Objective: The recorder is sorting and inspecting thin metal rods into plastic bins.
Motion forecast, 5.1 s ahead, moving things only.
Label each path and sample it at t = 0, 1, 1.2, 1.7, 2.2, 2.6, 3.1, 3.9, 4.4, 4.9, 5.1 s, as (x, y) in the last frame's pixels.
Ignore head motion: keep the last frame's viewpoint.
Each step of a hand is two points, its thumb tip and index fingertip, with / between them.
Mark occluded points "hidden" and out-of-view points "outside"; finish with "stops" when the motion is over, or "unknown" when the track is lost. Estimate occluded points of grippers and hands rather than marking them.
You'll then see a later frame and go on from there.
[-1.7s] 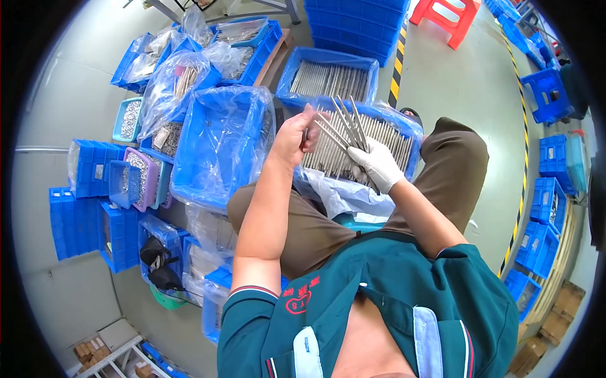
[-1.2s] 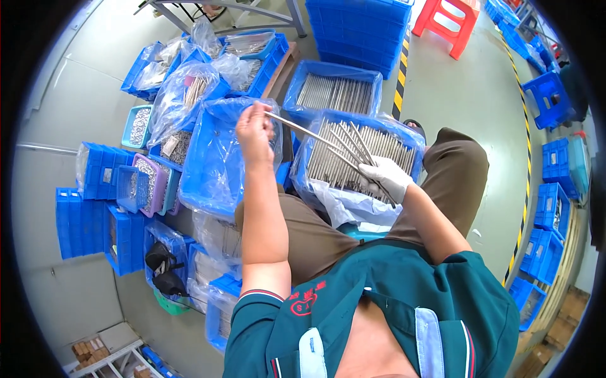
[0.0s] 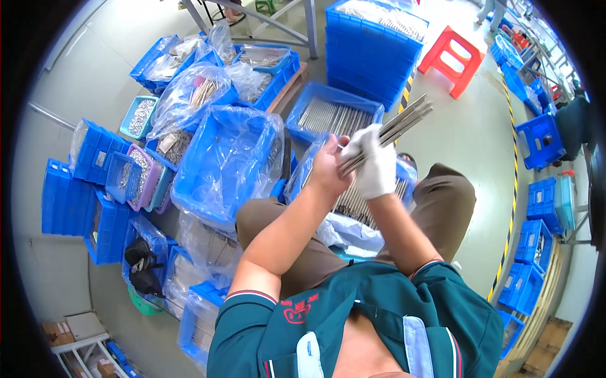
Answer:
bunch of thin metal rods: (384, 135) (363, 147) (368, 146) (366, 146) (366, 145) (368, 144) (369, 145) (364, 153) (359, 156) (359, 166) (366, 154)
small round metal ring gauge: hidden (316, 137) (314, 134) (313, 141) (316, 140) (318, 138) (320, 136) (325, 149) (326, 159) (327, 169) hidden
thin metal rod: hidden hidden hidden (343, 153) (343, 151) (347, 151) (348, 153) (349, 164) (348, 169) (347, 180) (353, 165)
left hand: (331, 137)/(345, 141) (302, 121)/(328, 133) (300, 119)/(328, 128) (309, 119)/(330, 134) (312, 122)/(327, 128) (316, 127)/(323, 134) (323, 138)/(324, 134) (328, 150)/(326, 147) (337, 156)/(336, 158) (321, 168)/(323, 161) (296, 145)/(300, 146)
right hand: (369, 131)/(365, 139) (368, 156)/(370, 168) (369, 157)/(370, 163) (370, 160)/(375, 158) (370, 158)/(375, 157) (373, 157)/(380, 157) (373, 158)/(378, 157) (368, 164)/(371, 166) (362, 170)/(363, 167) (363, 176)/(364, 176) (368, 166)/(370, 164)

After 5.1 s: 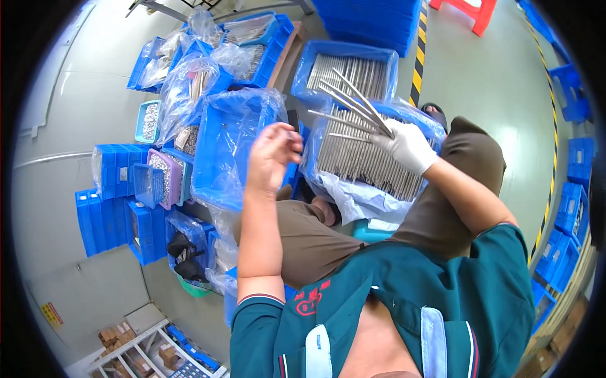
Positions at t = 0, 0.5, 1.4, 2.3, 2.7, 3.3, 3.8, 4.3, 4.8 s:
bunch of thin metal rods: (369, 123) (373, 117) (371, 129) (369, 120) (369, 119) (362, 135) (362, 139) (362, 144) (360, 148)
thin metal rod: (356, 139) (290, 126) hidden hidden hidden hidden hidden hidden hidden
left hand: (280, 133)/(287, 131) (248, 125)/(253, 138) (208, 98)/(206, 96) (307, 111)/(309, 102) (311, 112)/(319, 110) (294, 108)/(308, 110) (309, 122)/(314, 115) (300, 114)/(309, 111) (311, 126)/(314, 115)
right hand: (373, 139)/(377, 133) (379, 136)/(381, 133) (376, 143)/(381, 146) (378, 136)/(384, 133) (376, 136)/(382, 132) (375, 149)/(377, 156) (374, 153)/(376, 160) (373, 156)/(381, 163) (371, 155)/(377, 158)

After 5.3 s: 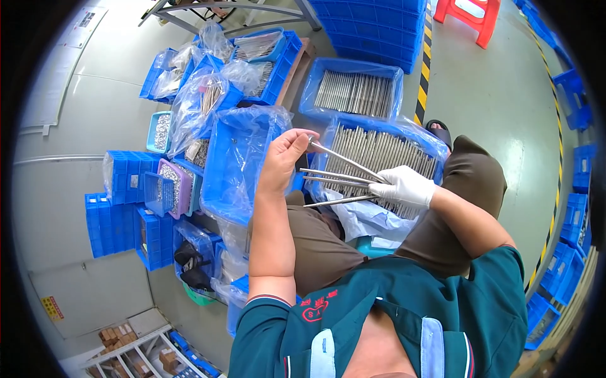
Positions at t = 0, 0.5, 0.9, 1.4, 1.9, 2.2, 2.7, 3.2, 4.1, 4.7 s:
bunch of thin metal rods: (360, 182) (360, 188) (356, 192) (363, 186) (351, 161) (351, 165) (346, 178) (351, 185) (371, 114) (383, 103)
small round metal ring gauge: (311, 141) hidden hidden hidden hidden hidden (299, 145) (301, 150) (250, 144) (249, 147)
thin metal rod: (351, 163) (352, 171) (350, 175) (358, 174) (345, 147) (345, 150) (339, 162) (343, 167) (302, 118) (301, 123)
left hand: (306, 135)/(316, 136) (310, 148)/(315, 142) (309, 152)/(314, 148) (282, 128)/(285, 134) (308, 123)/(314, 136) (296, 119)/(305, 128) (295, 127)/(314, 139) (293, 132)/(320, 147) (258, 133)/(258, 127) (255, 141)/(254, 134)
right hand: (371, 190)/(378, 190) (368, 194)/(381, 197) (364, 200)/(377, 204) (369, 196)/(376, 202) (360, 172)/(365, 177) (360, 173)/(365, 183) (356, 183)/(367, 196) (359, 189)/(372, 200) (372, 121)/(373, 128) (385, 99)/(382, 101)

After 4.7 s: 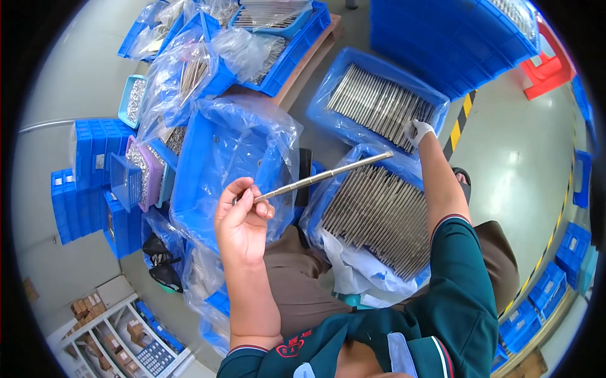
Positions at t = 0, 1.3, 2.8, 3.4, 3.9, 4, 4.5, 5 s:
thin metal rod: (322, 176) (376, 258) (419, 238) (357, 239) (361, 252) (351, 249) (191, 144) (194, 78)
left hand: (247, 193)/(247, 179) (345, 221)/(365, 229) (360, 194)/(364, 210) (338, 227)/(345, 227) (316, 227)/(324, 228) (338, 239)/(347, 243) (168, 167)/(177, 179) (179, 97)/(188, 104)
right hand: (413, 118)/(409, 120) (385, 257)/(395, 273) (368, 232)/(381, 230) (345, 246)/(356, 239) (363, 262)/(371, 258) (353, 258)/(359, 250) (388, 226)/(394, 220) (390, 235)/(396, 232)

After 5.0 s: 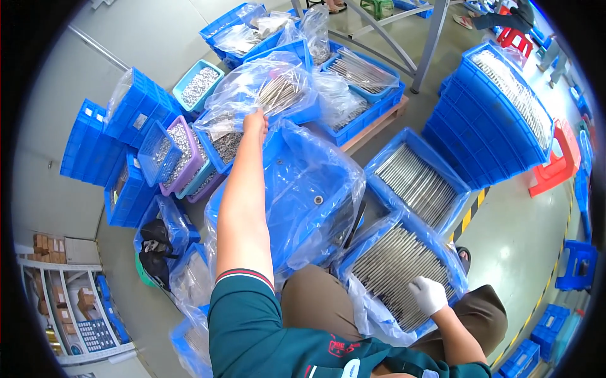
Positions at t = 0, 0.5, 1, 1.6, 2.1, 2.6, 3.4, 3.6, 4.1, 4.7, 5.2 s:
small round metal ring gauge: hidden hidden hidden (370, 222) (371, 241) (359, 240) (384, 263) (389, 267) (396, 249) hidden hidden
bunch of thin metal rods: hidden hidden hidden hidden hidden hidden (427, 289) (458, 283) (460, 280) (422, 303) (469, 291)
thin metal rod: hidden hidden hidden hidden hidden hidden hidden hidden hidden (393, 316) (406, 194)
left hand: (260, 106)/(265, 118) (276, 103)/(278, 105) (264, 119)/(266, 122) (371, 201)/(384, 215) (378, 225)/(386, 234) (365, 227)/(371, 232) (383, 243)/(388, 248) (391, 256)/(401, 261) (397, 240)/(407, 240) (425, 299)/(420, 288) (342, 217)/(333, 243)
right hand: (410, 286)/(414, 285) (406, 289)/(411, 289) (405, 293)/(410, 294) (434, 283)/(433, 283) (420, 291)/(425, 292) (428, 290)/(432, 292) (438, 271)/(433, 271) (472, 271)/(470, 261) (427, 298)/(423, 290) (417, 327)/(416, 325) (456, 315)/(448, 314)

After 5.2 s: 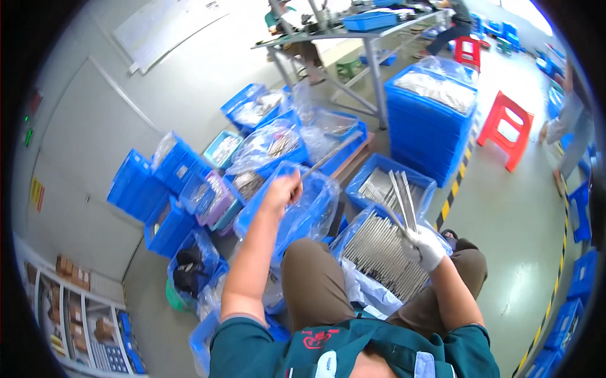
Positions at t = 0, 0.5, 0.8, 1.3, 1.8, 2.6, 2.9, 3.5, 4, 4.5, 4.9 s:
bunch of thin metal rods: (405, 210) (404, 221) (415, 203) (393, 216) (393, 217) (389, 223) (389, 222) (395, 220) (388, 226) (386, 228) (382, 239)
left hand: (298, 172)/(299, 191) (390, 244)/(389, 257) (393, 239)/(389, 248) (336, 178)/(362, 186) (349, 184)/(370, 187) (355, 186)/(359, 181) (356, 192)/(360, 189) (362, 206)/(362, 197) (353, 190)/(354, 190) (362, 207)/(363, 197) (347, 189)/(349, 189)
right hand: (405, 231)/(402, 238) (394, 228)/(389, 227) (403, 217)/(400, 216) (392, 231)/(393, 237) (395, 233)/(396, 238) (395, 235)/(397, 245) (395, 234)/(397, 245) (398, 230)/(401, 236) (395, 235)/(398, 239) (392, 236)/(397, 241) (388, 242)/(392, 255)

